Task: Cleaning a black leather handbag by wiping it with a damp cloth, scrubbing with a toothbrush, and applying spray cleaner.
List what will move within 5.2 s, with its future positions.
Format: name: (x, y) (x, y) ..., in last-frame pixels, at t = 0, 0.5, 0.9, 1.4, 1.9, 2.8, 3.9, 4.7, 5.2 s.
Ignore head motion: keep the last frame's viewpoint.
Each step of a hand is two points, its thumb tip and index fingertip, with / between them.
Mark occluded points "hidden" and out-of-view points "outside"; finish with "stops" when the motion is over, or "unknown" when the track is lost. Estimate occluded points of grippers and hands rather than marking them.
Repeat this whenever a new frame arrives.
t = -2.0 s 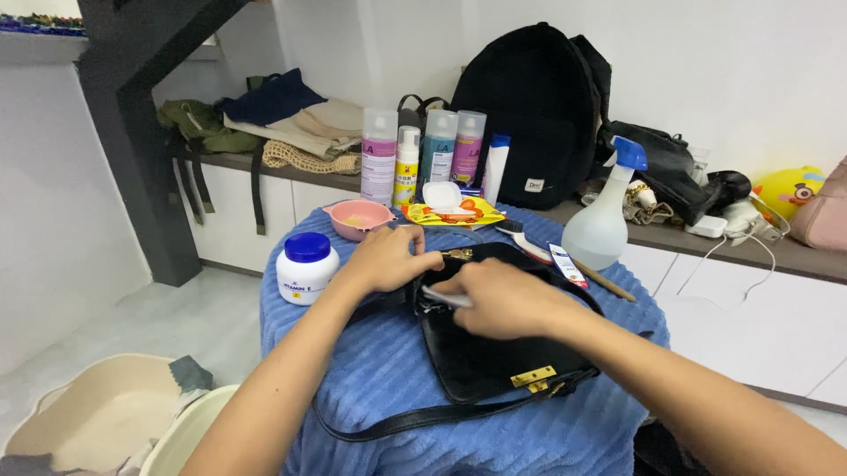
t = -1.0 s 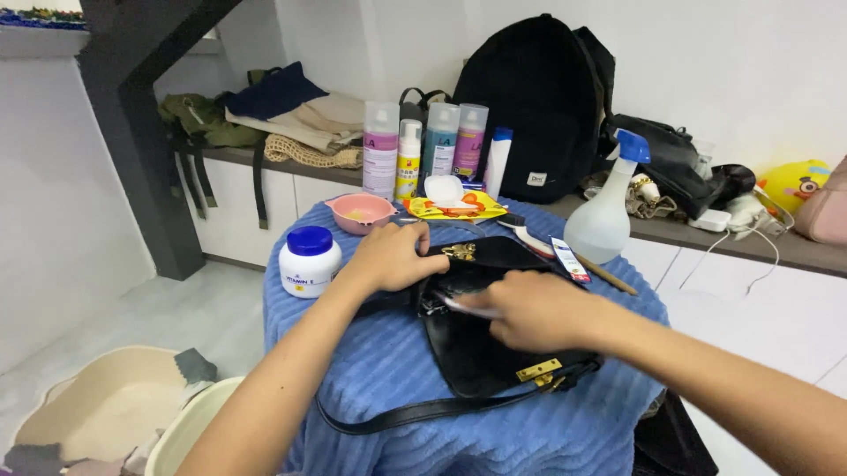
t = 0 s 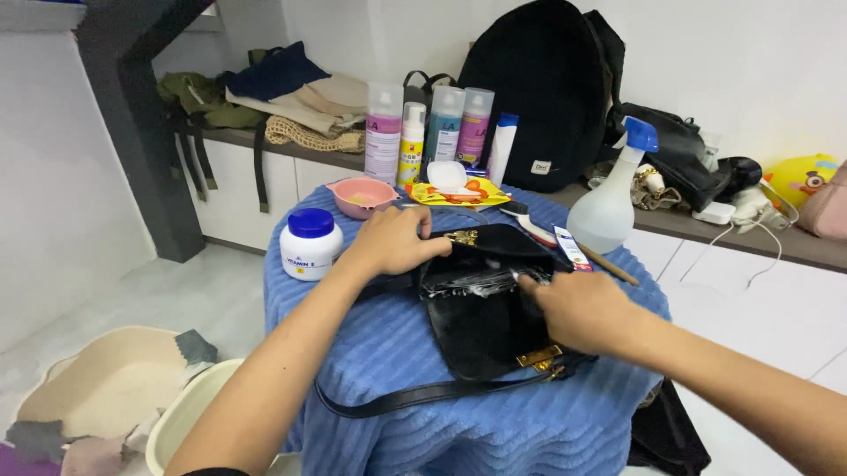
pink and white toothbrush: (519, 278) (509, 269) (496, 299) (574, 284) (509, 296) (500, 295) (507, 294) (497, 283) (521, 266)
left hand: (458, 247)/(425, 241) (448, 245)/(420, 241) (450, 251)/(422, 241) (455, 244)/(425, 240) (452, 249)/(424, 239) (456, 247)/(426, 240) (454, 247)/(425, 239) (448, 237)/(420, 235) (444, 224)/(416, 233)
right hand: (552, 313)/(525, 286) (559, 299)/(513, 272) (564, 342)/(507, 302) (618, 307)/(581, 283) (545, 302)/(513, 290) (522, 300)/(519, 322) (543, 314)/(528, 291) (515, 297)/(534, 306) (535, 272)/(550, 275)

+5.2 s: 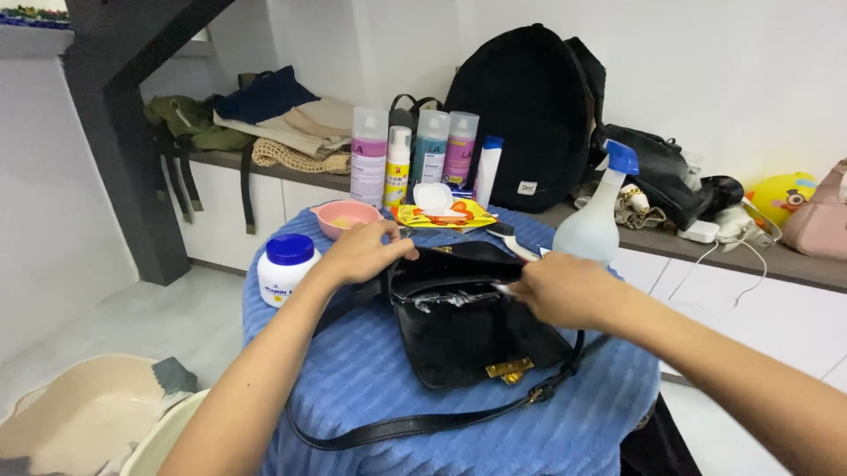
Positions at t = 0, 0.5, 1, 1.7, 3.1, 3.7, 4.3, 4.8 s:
black leather handbag: (474, 312) (474, 313) (474, 313) (476, 318) (472, 322) (458, 339) (472, 322) (472, 320)
pink and white toothbrush: (504, 288) (509, 281) (500, 284) (530, 301) (501, 299) (449, 316) (500, 291) (510, 293)
left hand: (424, 248)/(397, 256) (424, 253)/(397, 258) (430, 259)/(401, 258) (427, 256)/(398, 250) (434, 264)/(399, 257) stops
right hand: (517, 295)/(534, 297) (533, 288)/(541, 290) (522, 303)/(516, 304) (573, 322)/(562, 317) (515, 324)/(514, 324) (455, 326)/(449, 319) (511, 315)/(504, 297) (518, 316)/(517, 307)

